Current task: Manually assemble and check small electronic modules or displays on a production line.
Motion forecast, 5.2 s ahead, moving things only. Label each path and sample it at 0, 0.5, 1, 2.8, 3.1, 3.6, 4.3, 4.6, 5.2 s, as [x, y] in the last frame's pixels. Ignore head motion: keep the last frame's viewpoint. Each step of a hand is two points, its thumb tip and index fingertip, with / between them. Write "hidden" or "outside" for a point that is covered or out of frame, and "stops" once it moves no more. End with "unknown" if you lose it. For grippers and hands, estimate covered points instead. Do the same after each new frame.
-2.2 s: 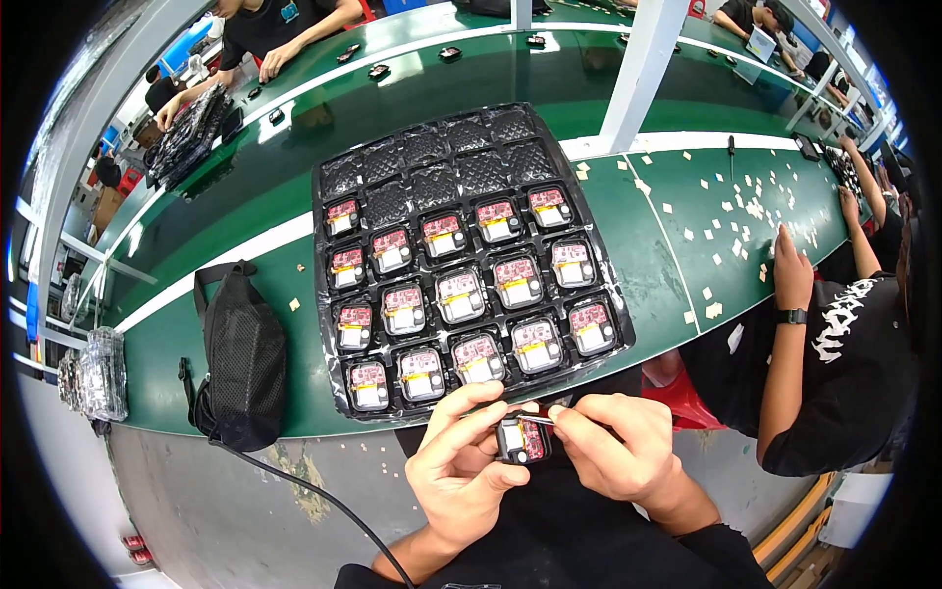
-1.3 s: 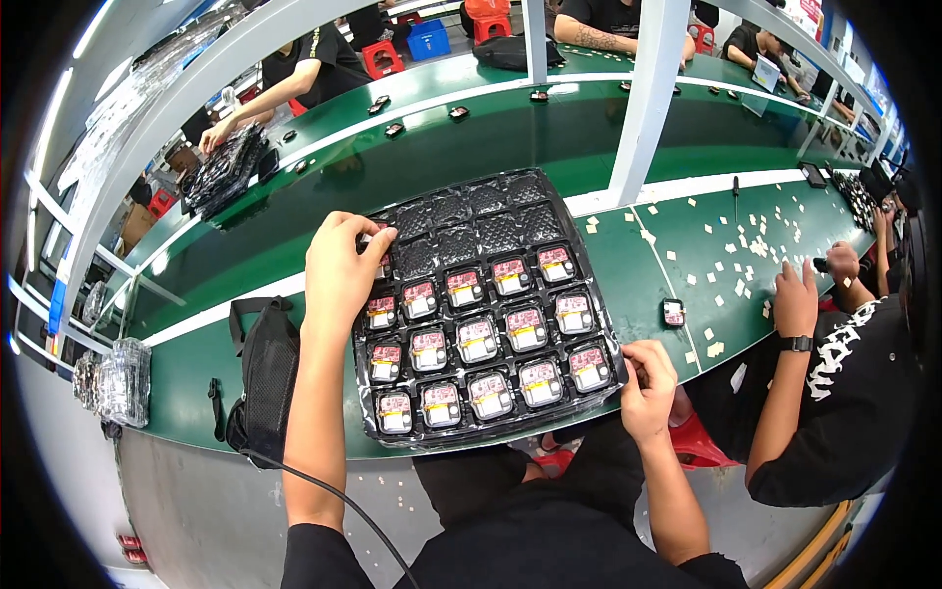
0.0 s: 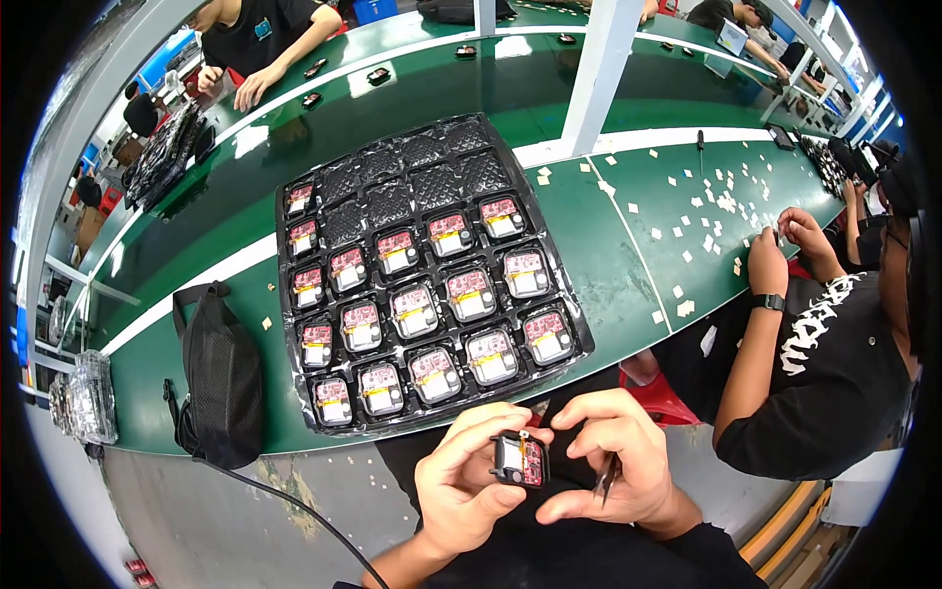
small black module with red circuit board: [520, 459] [502, 454] [505, 455] [392, 437] [312, 242] [341, 218] stops
metal tweezers: [608, 476] [533, 434] [534, 437] [626, 326] [605, 286] [598, 287] [585, 297] [586, 300] [584, 305]
left hand: [529, 508]/[524, 415] [508, 497]/[473, 421] [514, 496]/[480, 422] [412, 484]/[350, 392] [333, 240]/[315, 227] [355, 245]/[352, 224] [453, 427]/[406, 355] [371, 421]/[328, 362] [376, 397]/[360, 369]
right hand: [531, 517]/[568, 445] [552, 437]/[550, 423] [544, 442]/[549, 428] [614, 336]/[622, 320] [603, 292]/[602, 282] [597, 296]/[599, 286] [585, 303]/[588, 289] [585, 304]/[587, 292] [584, 310]/[586, 297]

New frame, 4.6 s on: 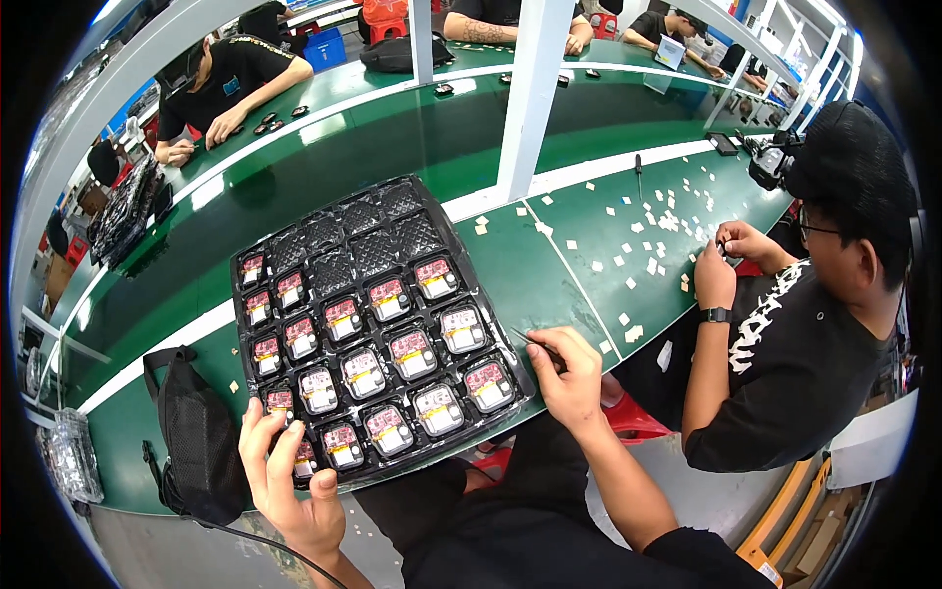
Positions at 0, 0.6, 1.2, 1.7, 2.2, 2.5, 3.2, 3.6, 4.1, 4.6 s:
small black module with red circuit board: hidden hidden hidden hidden [592, 297] [564, 396] [467, 503] [461, 493] stops
metal tweezers: [533, 342] [531, 347] [547, 354] [547, 343] [600, 306] [595, 415] [563, 473] [487, 474] stops
left hand: [339, 474]/[295, 423] [343, 452]/[326, 427] [352, 448]/[342, 424] [346, 458]/[322, 429] [483, 509]/[458, 482] [515, 528]/[490, 486] [474, 546]/[453, 459] [467, 535]/[432, 461] unknown
right hand: [532, 346]/[533, 335] [532, 351]/[533, 339] [533, 348]/[534, 337] [546, 347]/[549, 336] [585, 304]/[602, 296] [556, 420]/[574, 376] [521, 528]/[524, 429] [503, 483]/[497, 463] stops

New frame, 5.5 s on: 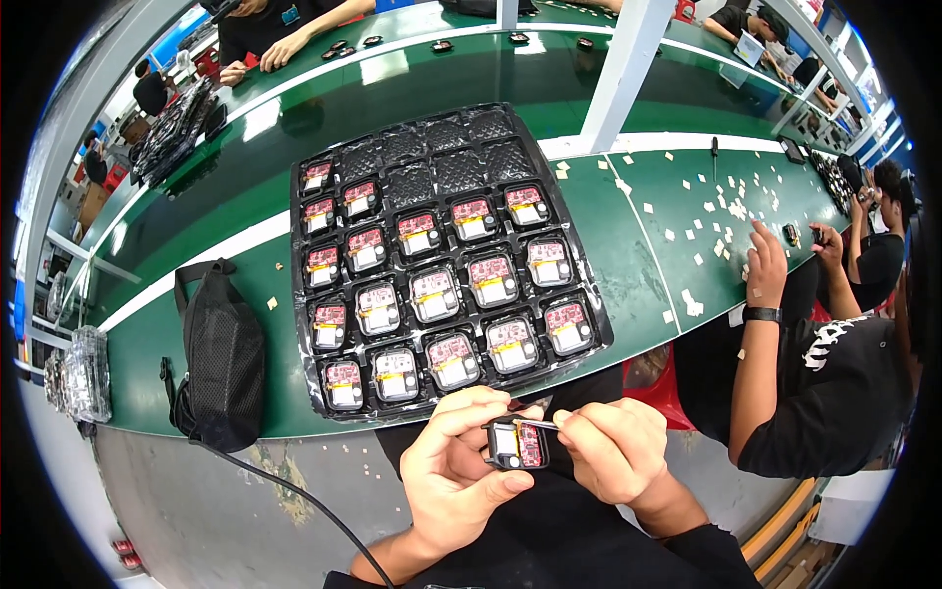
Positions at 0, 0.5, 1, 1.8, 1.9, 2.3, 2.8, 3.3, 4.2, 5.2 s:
small black module with red circuit board: [518, 445] [512, 444] [513, 441] [367, 272] [350, 216] [357, 175] [355, 168] [358, 172] [352, 177] [355, 165]
metal tweezers: [545, 424] [546, 425] [539, 424] [623, 278] [616, 275] [604, 280] [598, 286] [596, 290] hidden [586, 293]
left hand: [535, 484]/[496, 403] [528, 479]/[503, 400] [531, 478]/[501, 397] [394, 295]/[346, 245] [366, 232]/[337, 210] [379, 178]/[364, 161] [240, 193]/[245, 185] [296, 224]/[297, 215] [318, 231]/[309, 217] [316, 232]/[309, 219]
right hand: [555, 429]/[563, 411] [563, 424]/[564, 411] [549, 434]/[554, 411] [624, 289]/[621, 281] [619, 285]/[615, 278] [608, 288]/[608, 283] [601, 294]/[602, 286] [596, 297]/[597, 287] unknown

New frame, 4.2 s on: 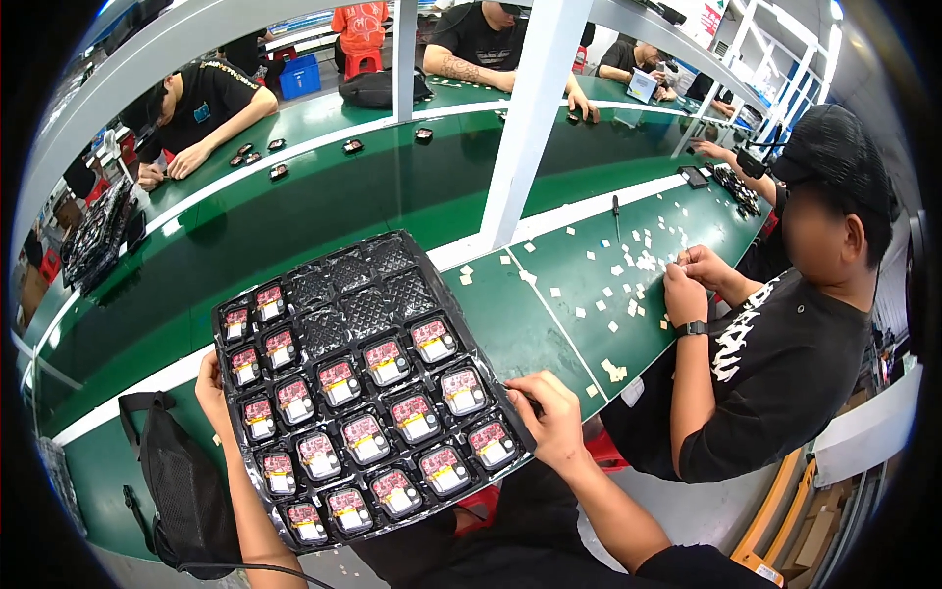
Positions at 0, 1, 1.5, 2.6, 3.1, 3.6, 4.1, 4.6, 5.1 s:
small black module with red circuit board: hidden hidden hidden hidden hidden [537, 330] [526, 330] [528, 501] [490, 550]
metal tweezers: hidden [507, 390] [506, 392] [507, 390] [508, 391] [507, 387] [527, 337] [569, 516] [530, 555]
black plastic compartment tray: [346, 390] [347, 392] [347, 392] [348, 389] [350, 389] [359, 406] stops
left hand: [246, 362]/[235, 348] [244, 363]/[236, 350] [248, 365]/[237, 353] [250, 363]/[241, 353] [249, 363]/[240, 349] [185, 365]/[188, 355] [190, 460]/[182, 437] [482, 581]/[446, 538] [483, 588]/[456, 513]

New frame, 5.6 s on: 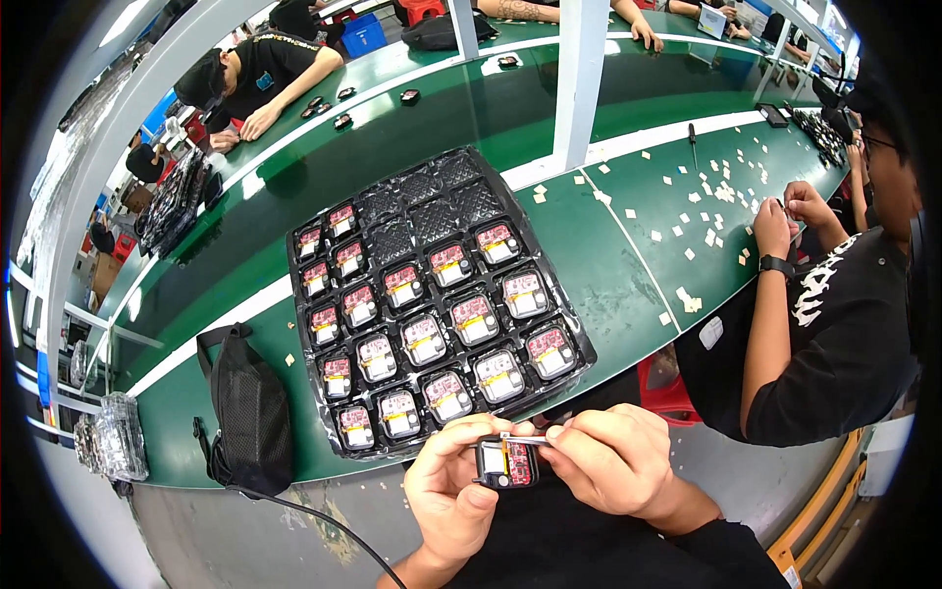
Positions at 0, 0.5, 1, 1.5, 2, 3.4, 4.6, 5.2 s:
small black module with red circuit board: [505, 462] [510, 459] [515, 456] [508, 454] [377, 294] [391, 250] stops
metal tweezers: [533, 440] [536, 438] [537, 436] [527, 435] [616, 295] [591, 319] stops
left hand: [483, 504]/[482, 418] [491, 499]/[487, 419] [511, 493]/[488, 416] [510, 489]/[479, 420] [393, 316]/[367, 270] [287, 305]/[297, 305] stops
right hand: [543, 446]/[557, 432] [545, 443]/[557, 427] [540, 442]/[553, 424] [538, 444]/[544, 428] [613, 300]/[613, 298] [579, 320]/[584, 311] stops

